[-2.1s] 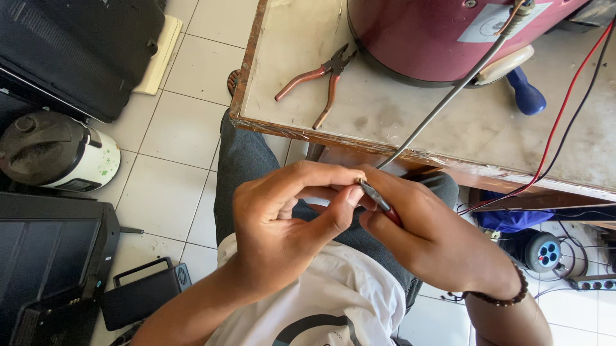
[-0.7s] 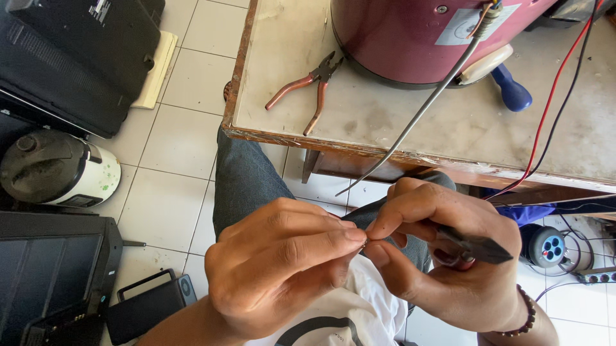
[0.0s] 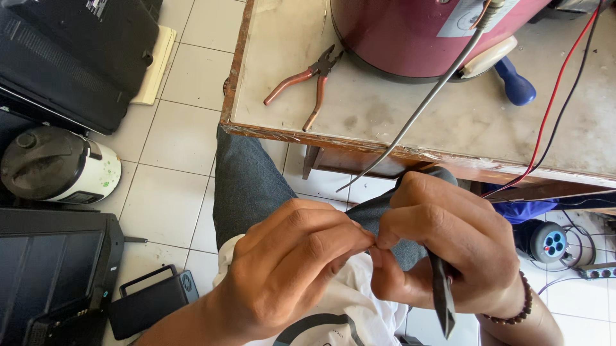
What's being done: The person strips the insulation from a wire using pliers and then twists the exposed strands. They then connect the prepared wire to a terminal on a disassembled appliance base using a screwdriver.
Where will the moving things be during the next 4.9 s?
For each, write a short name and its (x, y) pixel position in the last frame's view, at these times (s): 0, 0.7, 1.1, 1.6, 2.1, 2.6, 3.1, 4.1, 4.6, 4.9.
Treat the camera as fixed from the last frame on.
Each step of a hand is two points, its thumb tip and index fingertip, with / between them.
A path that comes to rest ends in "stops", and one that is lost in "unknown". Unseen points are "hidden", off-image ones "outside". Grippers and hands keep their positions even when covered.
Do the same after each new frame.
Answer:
small red-handled wire cutters: (442, 288) (459, 251) (454, 255) (424, 248) (413, 262) (412, 262) (414, 263) (419, 251) (417, 242) (413, 256)
left hand: (348, 238)/(365, 235) (357, 244)/(353, 239) (357, 251)/(358, 246) (326, 265)/(339, 246) (304, 258)/(336, 261) (309, 258)/(347, 267) (301, 283)/(353, 268) (330, 302)/(350, 252) (334, 315)/(352, 259) (330, 315)/(352, 258)
right hand: (371, 237)/(385, 237) (371, 250)/(390, 241) (377, 256)/(392, 245) (465, 208)/(409, 162) (470, 213)/(402, 158) (454, 213)/(404, 159) (458, 210)/(405, 158) (439, 214)/(419, 140) (488, 208)/(408, 149) (463, 218)/(398, 160)

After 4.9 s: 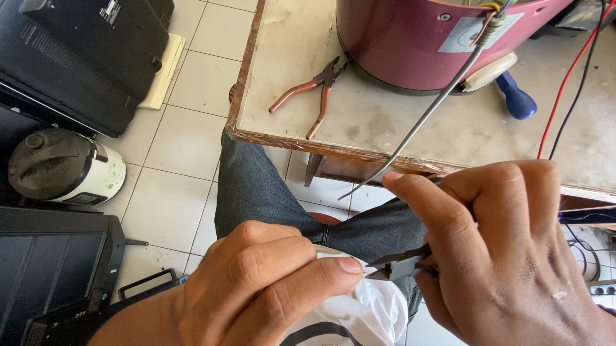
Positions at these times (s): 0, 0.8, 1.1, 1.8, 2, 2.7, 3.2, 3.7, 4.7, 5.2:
large combination pliers with worn red handles: (317, 89) (317, 89) (317, 89) (317, 89) (317, 89) (315, 87) (304, 117) (328, 170) (331, 171) (334, 165)
small red-handled wire cutters: (414, 262) (408, 293) (412, 259) (386, 192) (391, 181) (407, 135) (382, 123) (383, 129) (401, 127) (395, 132)
thermal fuse with looped wire lead: hidden hidden (328, 250) (322, 174) (328, 159) (353, 108) (344, 96) (340, 103) (350, 99) (341, 108)
left hand: (333, 313)/(355, 261) (337, 295)/(359, 289) (342, 275)/(337, 219) (351, 187)/(344, 184) (354, 184)/(349, 177) (321, 103)/(306, 116) (300, 128)/(282, 128) (310, 190)/(341, 177) (335, 218)/(347, 185) (335, 210)/(337, 188)
right hand: (464, 227)/(401, 168) (455, 230)/(399, 192) (423, 243)/(399, 188) (411, 176)/(416, 160) (419, 162)/(430, 158) (437, 136)/(442, 144) (397, 139)/(408, 139) (399, 143)/(412, 148) (421, 139)/(437, 144) (414, 142)/(433, 147)

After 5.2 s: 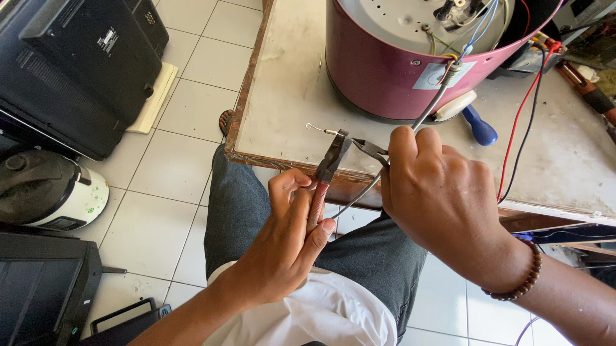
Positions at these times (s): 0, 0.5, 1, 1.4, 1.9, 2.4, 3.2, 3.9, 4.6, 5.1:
large combination pliers with worn red handles: (324, 180) (324, 181) (324, 182) (324, 179) (329, 185) (335, 195) (344, 232) (332, 244) (290, 162) (287, 135)
small red-handled wire cutters: (376, 153) (380, 149) (378, 153) (377, 154) (390, 179) (401, 183) (441, 166) (435, 140) (374, 152) (341, 126)
thermal fuse with looped wire lead: (329, 132) (334, 126) (331, 131) (335, 129) (343, 134) (341, 151) (388, 190) (388, 151) (320, 114) (320, 114)
left hand: (326, 219)/(327, 202) (327, 223)/(329, 204) (326, 221)/(323, 211) (325, 202)/(331, 183) (319, 205)/(331, 203) (319, 218)/(339, 215) (326, 250)/(350, 244) (317, 262)/(334, 242) (278, 176)/(300, 189) (272, 143)/(281, 168)
right hand: (393, 162)/(409, 165) (411, 153)/(416, 167) (411, 157)/(414, 170) (393, 169)/(407, 170) (394, 192)/(384, 205) (395, 190)/(385, 207) (397, 177)/(379, 205) (395, 142)/(379, 161) (340, 137)/(334, 123) (312, 121)/(313, 111)

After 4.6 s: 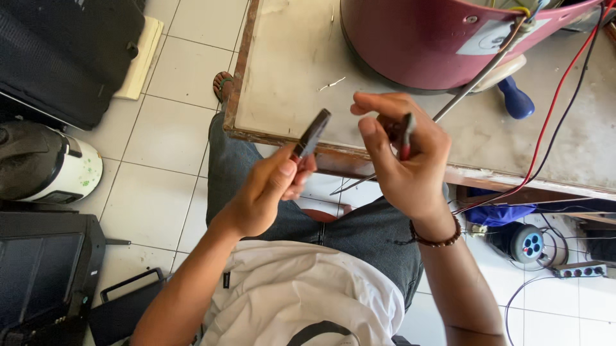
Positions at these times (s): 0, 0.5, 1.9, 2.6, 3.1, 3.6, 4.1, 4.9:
large combination pliers with worn red handles: (303, 147) (297, 113) (281, 69) (293, 78) stops
small red-handled wire cutters: (405, 136) (361, 101) (397, 112) (418, 135) (439, 152) (424, 147) (410, 153) (400, 143)
left hand: (288, 163)/(312, 175) (281, 123)/(291, 151) (280, 91)/(277, 48) (373, 116)/(372, 118) (375, 146)/(375, 135) (370, 148)/(372, 136) (377, 134)/(363, 135) (359, 129)/(353, 130)
right hand: (364, 118)/(357, 100) (326, 94)/(328, 82) (355, 106)/(356, 106) (372, 125)/(370, 121) (382, 147)/(384, 145) (383, 137)/(380, 145) (374, 142)/(376, 146) (363, 134)/(365, 137)

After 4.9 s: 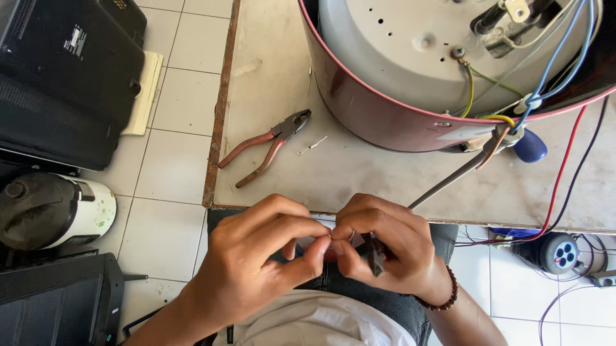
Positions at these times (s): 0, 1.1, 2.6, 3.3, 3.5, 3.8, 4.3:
small red-handled wire cutters: (373, 254) hidden hidden (343, 168) stops
thermal fuse with straight wire leads: (310, 75) hidden (269, 272) outside outside (315, 263) (309, 222)
left hand: (326, 238)/(321, 236) (236, 147)/(238, 151) (256, 283)/(256, 274) outside outside (299, 251)/(305, 259) (282, 212)/(282, 213)
right hand: (333, 237)/(338, 236) (278, 74)/(271, 84) (276, 268)/(249, 207) outside outside (310, 248)/(309, 228) (304, 225)/(300, 216)

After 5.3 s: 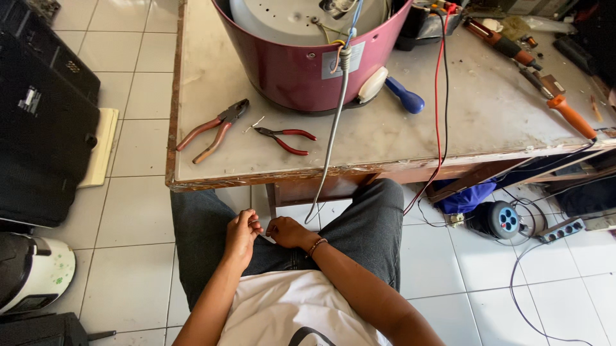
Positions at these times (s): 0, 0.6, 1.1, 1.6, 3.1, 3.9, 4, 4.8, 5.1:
thermal fuse with straight wire leads: (269, 238) hidden hidden (274, 221) (325, 31) (327, 13) (325, 10) (317, 6) (318, 9)
left hand: (253, 209)/(255, 212) (252, 213)/(255, 213) (266, 217)/(273, 217) (269, 215)/(273, 218) (261, 217)/(265, 221) outside/(329, 14) outside/(317, 14) (316, 29)/(319, 42) (311, 26)/(309, 29)
right hand: (270, 231)/(268, 232) (268, 213)/(266, 214) (270, 205)/(264, 206) (263, 210)/(260, 210) (337, 61)/(330, 50) (344, 48)/(346, 36) (342, 41)/(345, 38) (340, 31)/(338, 39) (337, 29)/(340, 34)

